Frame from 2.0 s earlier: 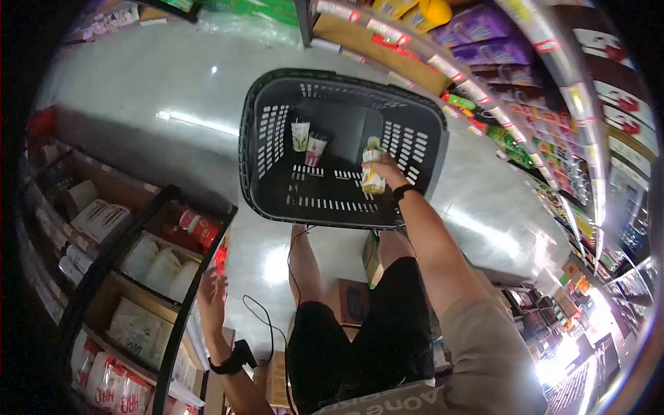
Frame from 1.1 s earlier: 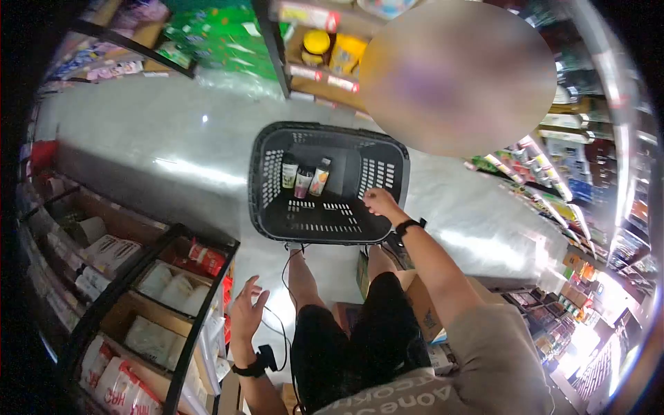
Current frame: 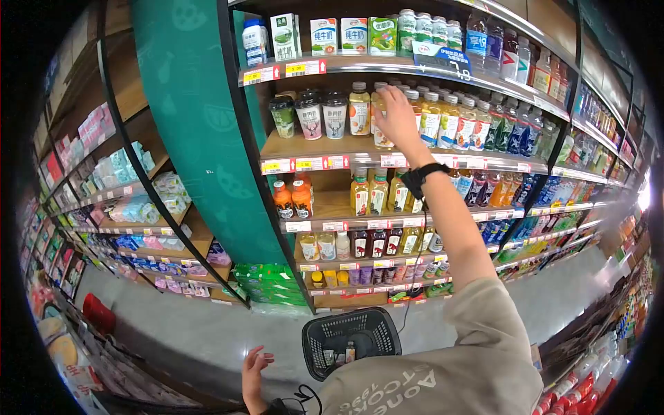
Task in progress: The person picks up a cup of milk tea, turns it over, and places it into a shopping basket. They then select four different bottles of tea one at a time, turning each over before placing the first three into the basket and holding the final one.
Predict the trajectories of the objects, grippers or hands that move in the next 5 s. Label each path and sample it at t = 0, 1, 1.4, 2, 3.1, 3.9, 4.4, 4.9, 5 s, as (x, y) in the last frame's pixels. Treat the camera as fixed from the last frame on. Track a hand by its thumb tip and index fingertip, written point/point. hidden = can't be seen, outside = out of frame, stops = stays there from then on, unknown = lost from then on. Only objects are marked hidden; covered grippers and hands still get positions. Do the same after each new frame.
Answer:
pale tea bottle with peach and yellow label: (384, 122) (372, 121) (379, 120) (328, 340) (347, 312) (345, 317) (350, 316) stops
left hand: (261, 354)/(262, 347) (255, 353)/(257, 344) (227, 356)/(229, 348) (303, 317)/(316, 295) (361, 348)/(338, 315) (359, 348)/(342, 321) (362, 348)/(344, 319) (362, 343)/(342, 312) (363, 341)/(341, 309)
right hand: (379, 107)/(382, 92) (354, 111)/(369, 98) (363, 113)/(373, 108) (321, 357)/(311, 330) (342, 325)/(335, 306) (342, 328)/(334, 312) (345, 330)/(336, 310) (345, 327)/(337, 304) (345, 327)/(336, 303)

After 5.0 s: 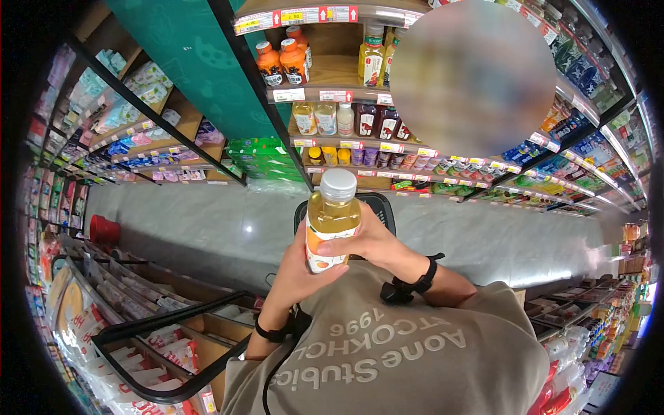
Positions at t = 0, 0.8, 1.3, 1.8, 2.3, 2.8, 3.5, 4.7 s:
pale tea bottle with peach and yellow label: (332, 224) (382, 192) (389, 188) (399, 180) (388, 212) (364, 238) (357, 235) (361, 243)
left hand: (346, 268)/(323, 215) (296, 241)/(295, 220) (291, 240)/(289, 223) (277, 238)/(277, 225) (268, 236)/(269, 227) (294, 281)/(294, 284) (301, 289)/(302, 290) (243, 214)/(248, 205)
right hand: (320, 253)/(313, 212) (386, 184)/(369, 169) (390, 181)/(376, 169) (396, 174)/(389, 161) (384, 200)/(383, 203) (357, 238)/(361, 236) (358, 239)/(364, 232) (449, 73)/(454, 58)

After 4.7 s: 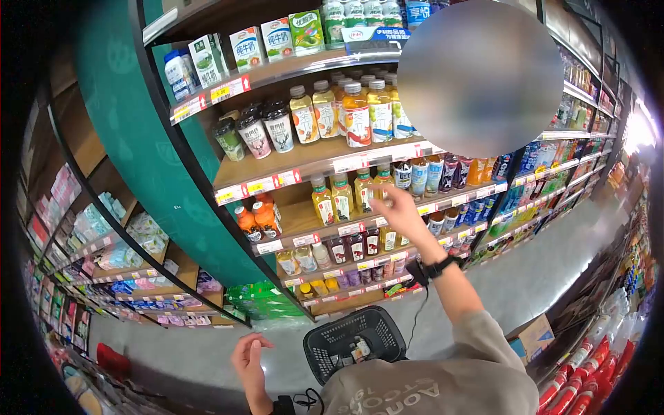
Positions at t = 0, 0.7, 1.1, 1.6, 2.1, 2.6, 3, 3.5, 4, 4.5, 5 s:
amber tea bottle with red and white label: (357, 116) (358, 121) (351, 123) (322, 152) (278, 351) (316, 347) (359, 340) (390, 316) (392, 290) (396, 299) (388, 315)
left hand: (257, 342)/(260, 335) (255, 366)/(263, 367) (251, 372)/(260, 372) (231, 384)/(244, 384) (307, 345)/(271, 329) (331, 361)/(305, 335) (365, 360)/(350, 328) (389, 343)/(393, 320) (402, 306)/(400, 298) (410, 312)/(402, 301) (400, 326)/(398, 320)
right hand: (371, 202)/(372, 187) (341, 95)/(354, 87) (331, 98)/(344, 91) (307, 137)/(317, 140) (250, 351)/(265, 340) (306, 338)/(310, 322) (364, 324)/(367, 312) (398, 285)/(401, 283) (389, 247)/(390, 256) (390, 255)/(391, 264) (383, 272)/(387, 282)

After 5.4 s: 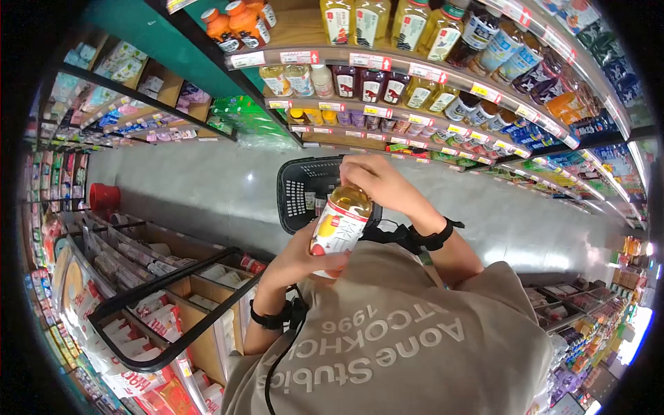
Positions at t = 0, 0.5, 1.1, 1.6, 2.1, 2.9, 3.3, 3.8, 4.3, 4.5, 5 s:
amber tea bottle with red and white label: (340, 228) (234, 236) (154, 243) (202, 189) (201, 189) (208, 199) (202, 206) (199, 217) (228, 219) (232, 213) (238, 190)
left hand: (346, 259)/(347, 233) (247, 285)/(247, 234) (168, 296)/(159, 216) (223, 261)/(175, 200) (229, 265)/(172, 206) (243, 288)/(195, 227) (240, 294)/(194, 237) (232, 294)/(183, 244) (250, 298)/(214, 242) (255, 294)/(221, 231) (258, 270)/(225, 204)
right hand: (346, 170)/(349, 184) (287, 242)/(282, 209) (238, 269)/(221, 230) (231, 270)/(225, 192) (236, 252)/(224, 195) (238, 260)/(235, 209) (244, 272)/(224, 210) (244, 279)/(224, 221) (256, 294)/(247, 229) (256, 292)/(261, 221) (254, 262)/(281, 197)

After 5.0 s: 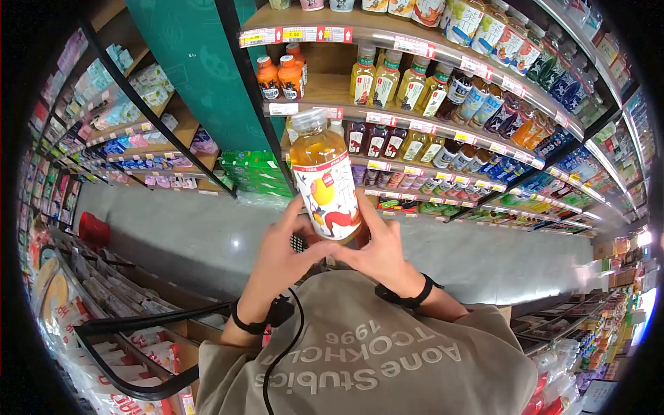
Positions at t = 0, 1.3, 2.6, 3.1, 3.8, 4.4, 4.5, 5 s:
amber tea bottle with red and white label: (325, 181) (287, 199) (299, 195) (312, 206) (325, 205) stops
left hand: (333, 248)/(310, 192) (307, 239)/(297, 203) (311, 217)/(299, 192) (308, 241)/(295, 197) (325, 263)/(302, 205) stops
right hand: (325, 246)/(356, 188) (318, 251)/(329, 192) (321, 229)/(322, 189) (339, 223)/(313, 215) (347, 270)/(315, 220) (345, 269)/(317, 218) (344, 268)/(318, 216) (341, 263)/(316, 215)

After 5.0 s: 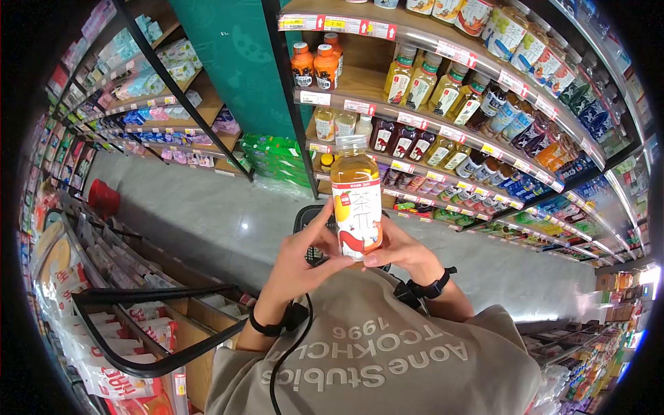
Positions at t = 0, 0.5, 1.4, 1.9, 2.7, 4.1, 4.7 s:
amber tea bottle with red and white label: (357, 200) (356, 198) (376, 203) (360, 201) (322, 226) (285, 249) (332, 230)
left hand: (348, 262)/(332, 199) (346, 259)/(331, 197) (356, 271)/(349, 206) (352, 271)/(339, 208) (313, 293)/(298, 233) (274, 312)/(259, 252) (316, 303)/(306, 236)
right hand: (366, 263)/(344, 211) (370, 256)/(343, 212) (399, 260)/(345, 231) (391, 245)/(336, 227) (352, 271)/(298, 245) (291, 303)/(266, 265) (323, 295)/(311, 242)

